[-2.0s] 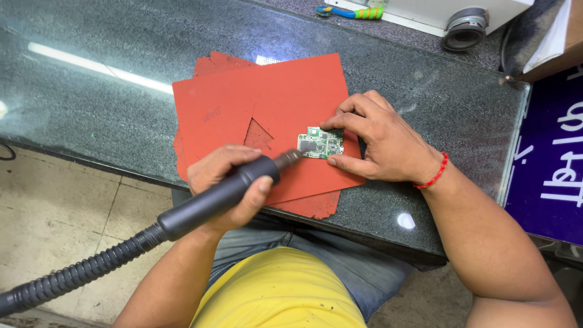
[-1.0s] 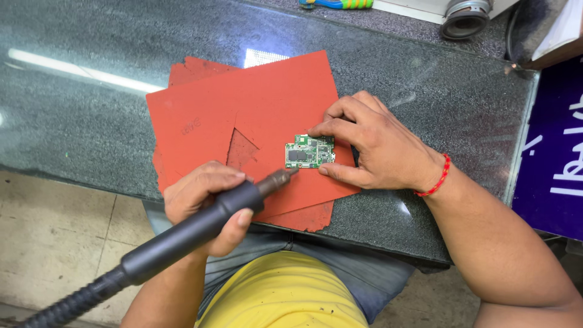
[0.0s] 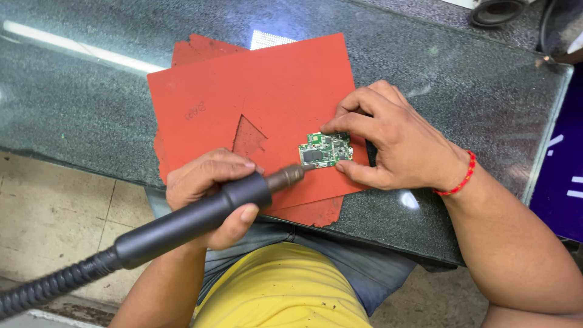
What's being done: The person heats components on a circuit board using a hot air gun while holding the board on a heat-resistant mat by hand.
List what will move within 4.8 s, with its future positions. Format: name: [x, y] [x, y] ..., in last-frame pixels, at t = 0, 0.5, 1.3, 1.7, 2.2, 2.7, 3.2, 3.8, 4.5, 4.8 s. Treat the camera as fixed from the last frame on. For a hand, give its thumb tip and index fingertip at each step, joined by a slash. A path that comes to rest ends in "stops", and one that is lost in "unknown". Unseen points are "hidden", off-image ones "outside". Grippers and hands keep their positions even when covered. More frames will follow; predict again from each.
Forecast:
black hot air gun: [208, 214] [209, 208] [194, 216] [214, 212] [221, 210] [226, 213] [238, 208] [216, 202] [203, 213] [202, 207]
small green circuit board: [326, 150] [323, 153] [322, 157] [325, 154] [326, 149] [327, 154] [327, 154] [325, 156] [316, 151] [312, 152]
left hand: [254, 209]/[250, 173] [254, 185]/[240, 153] [252, 222]/[250, 184] [259, 189]/[246, 157] [268, 202]/[253, 167] [277, 225]/[264, 182] [283, 217]/[267, 177] [249, 191]/[234, 159] [259, 211]/[248, 180] [259, 202]/[247, 172]
right hand: [343, 169]/[329, 133] [337, 171]/[325, 133] [340, 173]/[327, 137] [340, 172]/[327, 136] [337, 169]/[329, 132] [338, 175]/[332, 136] [341, 175]/[332, 136] [338, 176]/[328, 138] [331, 174]/[321, 134] [330, 173]/[320, 134]

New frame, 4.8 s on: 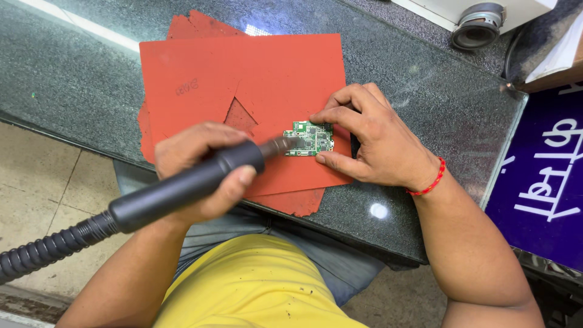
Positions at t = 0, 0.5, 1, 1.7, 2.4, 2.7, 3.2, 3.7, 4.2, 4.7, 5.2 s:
black hot air gun: [200, 180] [207, 196] [209, 194] [211, 196] [213, 182] [240, 167] [250, 181] [242, 171] [242, 177] [247, 188] [237, 193]
small green circuit board: [309, 139] [312, 142] [311, 145] [309, 143] [317, 142] [319, 145] [319, 147] stops
left hand: [258, 180]/[247, 150] [260, 198]/[252, 162] [261, 188]/[251, 156] [261, 188]/[249, 157] [263, 166]/[243, 133] [268, 168]/[248, 131] [260, 177]/[249, 151] [271, 187]/[244, 140] [270, 189]/[248, 148] [275, 198]/[262, 165] [276, 213]/[263, 169]
right hand: [323, 161]/[318, 122] [325, 162]/[321, 125] [324, 164]/[320, 127] [322, 163]/[316, 124] [322, 166]/[317, 121] [321, 167]/[318, 124] [324, 169]/[323, 128] [323, 169]/[323, 130] [325, 172]/[324, 134] [324, 169]/[320, 129] [323, 168]/[318, 130]

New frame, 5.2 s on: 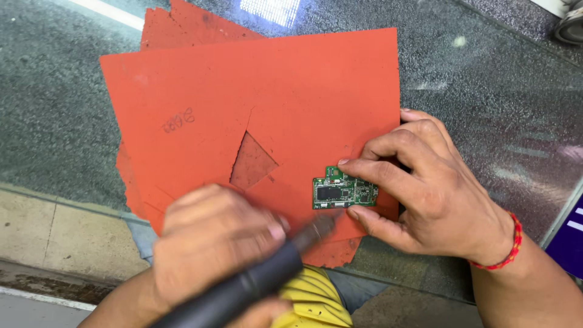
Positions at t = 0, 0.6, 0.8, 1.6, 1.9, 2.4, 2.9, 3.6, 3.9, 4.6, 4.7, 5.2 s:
black hot air gun: [244, 287] [195, 273] [207, 287] [206, 271] [198, 253] [205, 259] [203, 265] [210, 284] [196, 276] [221, 298] [204, 277] [213, 290]
small green circuit board: [345, 190] [342, 194] [345, 199] [343, 194] [342, 193] [342, 193] [343, 186] [338, 184] [338, 179] [341, 185] stops
left hand: [297, 313]/[278, 247] [276, 282]/[262, 232] [269, 287]/[260, 235] [270, 267]/[261, 217] [270, 250]/[254, 202] [276, 253]/[256, 202] [277, 260]/[258, 210] [274, 289]/[264, 234] [268, 278]/[249, 217] [282, 290]/[268, 233] [277, 274]/[254, 216] [286, 290]/[272, 232]
right hand: [353, 212]/[349, 166] [365, 214]/[347, 175] [367, 217]/[350, 180] [364, 211]/[352, 175] [362, 212]/[353, 174] [356, 213]/[349, 174] [347, 212]/[355, 165] [359, 201]/[348, 162] [358, 197]/[352, 160] [357, 204]/[354, 167] stops

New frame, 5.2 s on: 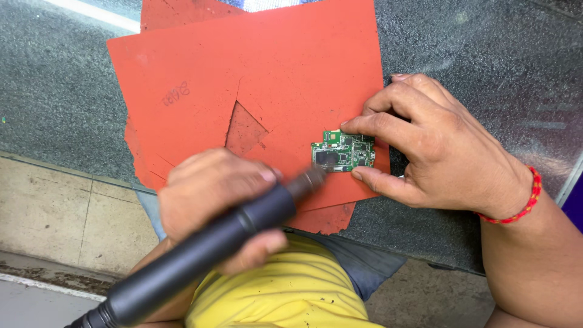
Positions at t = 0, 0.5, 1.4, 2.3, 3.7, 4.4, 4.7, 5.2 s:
black hot air gun: [219, 241] [224, 242] [216, 225] [216, 233] [218, 215] [221, 234] [216, 228] [217, 234]
left hand: [289, 245]/[274, 190] [286, 244]/[271, 184] [286, 218]/[257, 159] [289, 238]/[266, 175] [281, 209]/[254, 151] [286, 242]/[269, 174] [289, 231]/[265, 169] [288, 239]/[267, 177]
right hand: [358, 174]/[356, 132] [359, 176]/[356, 130] [362, 175]/[356, 130] [364, 197]/[344, 120] [355, 193]/[344, 130] stops

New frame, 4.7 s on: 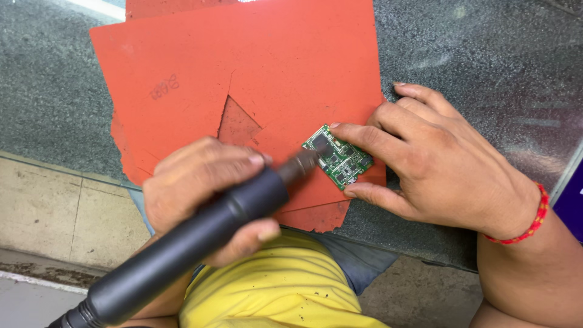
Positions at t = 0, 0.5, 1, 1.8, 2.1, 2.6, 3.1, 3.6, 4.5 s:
black hot air gun: [211, 230] [212, 236] [217, 238] [209, 234] [214, 247] [215, 236] [215, 225] [207, 232] [204, 211]
left hand: [286, 233]/[262, 170] [285, 241]/[264, 178] [286, 241]/[262, 173] [273, 216]/[247, 158] [278, 242]/[258, 176] [279, 225]/[253, 161] [280, 214]/[251, 159] [284, 244]/[259, 181] [265, 201]/[242, 148]
right hand: [354, 195]/[342, 134] [353, 195]/[343, 133] [353, 194]/[341, 133] [349, 183]/[345, 124] [350, 181]/[346, 125] [354, 180]/[351, 124] [356, 181]/[352, 124] [354, 186]/[351, 128] [369, 181]/[350, 132]

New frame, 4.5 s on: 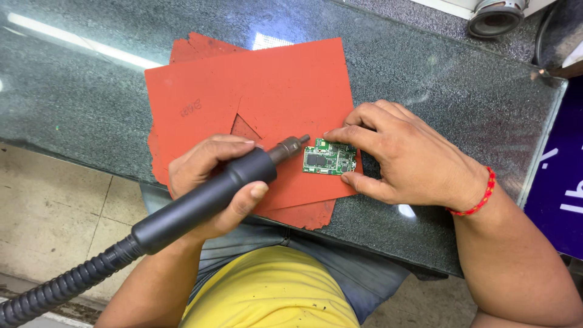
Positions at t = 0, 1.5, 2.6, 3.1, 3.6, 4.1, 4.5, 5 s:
black hot air gun: [219, 193] [224, 207] [222, 208] [225, 203] [216, 204] [221, 198] [225, 213] [223, 214]
small green circuit board: [330, 158] [329, 156] [330, 158] [330, 160] [328, 161] [328, 156] [326, 155] [318, 152]
left hand: [265, 185]/[249, 148] [269, 205]/[256, 163] [270, 204]/[257, 161] [274, 198]/[257, 156] [270, 211]/[257, 165] [274, 203]/[255, 163] [274, 205]/[256, 159] [272, 198]/[255, 161]
right hand: [350, 178]/[331, 139] [348, 179]/[331, 138] [350, 180]/[334, 138] [347, 182]/[332, 141] [348, 185]/[333, 144] [345, 181]/[334, 142] [339, 184]/[326, 130] [338, 184]/[326, 132]

